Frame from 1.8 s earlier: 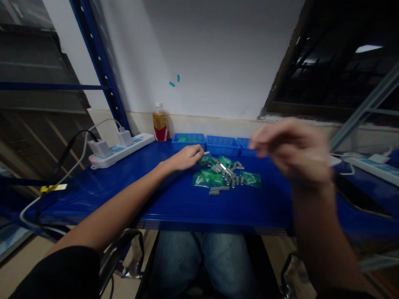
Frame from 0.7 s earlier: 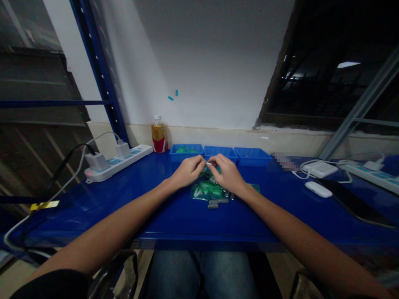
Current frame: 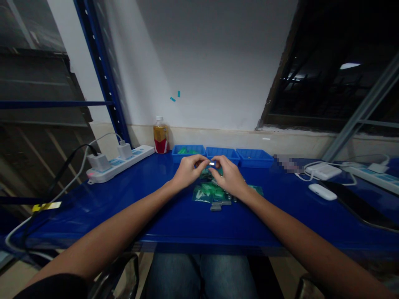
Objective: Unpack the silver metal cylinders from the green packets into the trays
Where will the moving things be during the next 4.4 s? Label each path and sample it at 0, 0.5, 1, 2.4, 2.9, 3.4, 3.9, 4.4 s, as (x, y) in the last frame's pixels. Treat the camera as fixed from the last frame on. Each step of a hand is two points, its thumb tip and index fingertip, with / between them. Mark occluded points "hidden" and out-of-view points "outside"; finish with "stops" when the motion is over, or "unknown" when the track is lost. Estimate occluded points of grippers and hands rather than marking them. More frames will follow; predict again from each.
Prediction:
silver metal cylinder: (211, 164) (234, 156) hidden hidden hidden hidden hidden hidden
green plastic packet: (207, 173) (207, 173) (207, 173) (207, 173) (207, 173) (207, 173) (210, 161) (209, 159)
left hand: (209, 162)/(209, 164) (208, 178)/(213, 176) (207, 172)/(209, 171) (213, 171)/(213, 166) (213, 165)/(212, 169) (204, 175)/(202, 163) (204, 166)/(207, 168) (206, 159)/(207, 162)
right hand: (211, 169)/(210, 162) (234, 156)/(234, 156) (232, 156)/(231, 154) (215, 166)/(214, 168) (215, 167)/(212, 166) (252, 155)/(253, 158) (215, 156)/(215, 165) (217, 166)/(209, 164)

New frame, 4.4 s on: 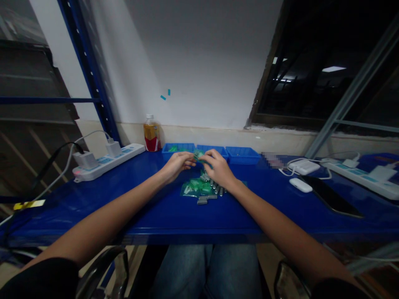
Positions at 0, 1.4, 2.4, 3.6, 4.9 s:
green plastic packet: (198, 156) (184, 150) stops
green plastic packet: hidden (208, 156) (199, 155) (196, 153) (175, 150)
left hand: (195, 156)/(196, 159) (187, 150)/(185, 147) (196, 149)/(201, 159) (193, 150)/(191, 152) (200, 171)/(200, 173)
right hand: (204, 163)/(197, 161) (214, 156)/(211, 158) (208, 159)/(202, 155) (203, 163)/(196, 155) (213, 168)/(208, 168)

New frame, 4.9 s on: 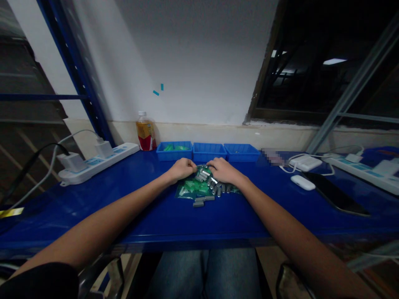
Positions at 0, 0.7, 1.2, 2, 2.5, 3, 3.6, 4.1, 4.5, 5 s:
green plastic packet: (201, 170) (203, 156) (201, 154) (198, 156) (164, 129) (170, 148) stops
left hand: (196, 171)/(196, 172) (196, 154)/(195, 155) (196, 148)/(201, 161) (197, 147)/(202, 162) (161, 129)/(160, 132) (171, 147)/(169, 144) (194, 171)/(194, 170) (199, 161)/(199, 159) (200, 160)/(200, 163) (200, 168)/(202, 163)
right hand: (210, 167)/(205, 167) (210, 148)/(205, 161) (209, 157)/(207, 156) (206, 158)/(198, 155) (202, 162)/(199, 156) (201, 164)/(200, 161) (205, 169)/(204, 168) (202, 163)/(202, 165) (201, 162)/(201, 158) (204, 162)/(203, 169)

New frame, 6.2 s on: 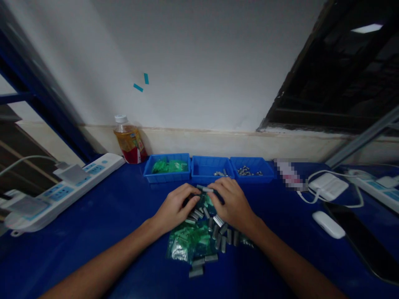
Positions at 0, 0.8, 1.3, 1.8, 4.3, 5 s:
silver metal cylinder: (208, 190) (204, 169) (205, 170) (205, 170) (205, 170) hidden
small silver metal cylinder: hidden (197, 189) (197, 188) (201, 191) (201, 204) (199, 199)
left hand: (198, 197)/(201, 194) (196, 194)/(195, 190) (194, 189)/(195, 188) (197, 191)/(198, 195) (201, 207)/(203, 207) (199, 199)/(198, 202)
right hand: (211, 191)/(209, 188) (208, 171)/(209, 169) unknown

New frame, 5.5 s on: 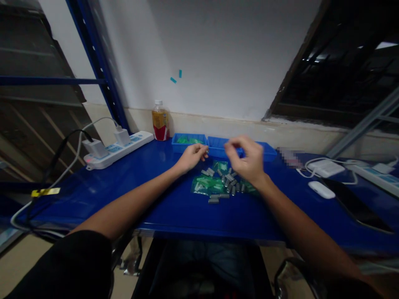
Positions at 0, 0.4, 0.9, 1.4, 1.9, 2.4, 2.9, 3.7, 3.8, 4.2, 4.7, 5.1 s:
small silver metal cylinder: (208, 149) (213, 153) (214, 155) (216, 156) (216, 159) hidden hidden hidden hidden hidden hidden hidden
silver metal cylinder: hidden hidden hidden hidden hidden (210, 170) (213, 161) (216, 161) (217, 159) stops
left hand: (209, 147)/(208, 155) (214, 150)/(210, 160) (213, 152)/(211, 163) (215, 160)/(216, 161) (216, 160)/(214, 169) (206, 170)/(205, 171) (211, 157)/(207, 165) (215, 164)/(214, 162) (214, 162)/(212, 162) (215, 164)/(216, 158) (215, 160)/(214, 158) (214, 157)/(213, 160)
right hand: (217, 152)/(218, 146) (215, 159)/(212, 157) (215, 160)/(215, 163) (218, 156)/(220, 163) (219, 161)/(219, 161) (259, 149)/(257, 152) (215, 166)/(214, 161) (218, 161)/(218, 165) (217, 164)/(216, 161) (220, 159)/(220, 165) (219, 159)/(218, 160) (217, 161)/(216, 156)

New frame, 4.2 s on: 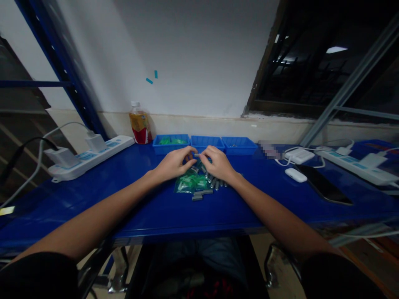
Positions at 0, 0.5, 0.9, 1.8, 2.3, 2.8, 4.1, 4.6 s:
silver metal cylinder: (197, 155) (197, 154) (197, 153) (198, 153) (197, 153) (198, 152) hidden (208, 142)
left hand: (196, 161)/(197, 155) (196, 157)/(196, 155) (195, 154)/(195, 157) (197, 153)/(197, 158) (194, 150)/(193, 159) (196, 155)/(197, 155) (196, 156)/(193, 157) (202, 164)/(202, 163)
right hand: (201, 156)/(202, 161) (200, 156)/(199, 157) (198, 158)/(197, 153) (201, 154)/(199, 155) (199, 156)/(198, 153) (200, 155)/(199, 154) (205, 141)/(206, 141) (205, 163)/(205, 166)

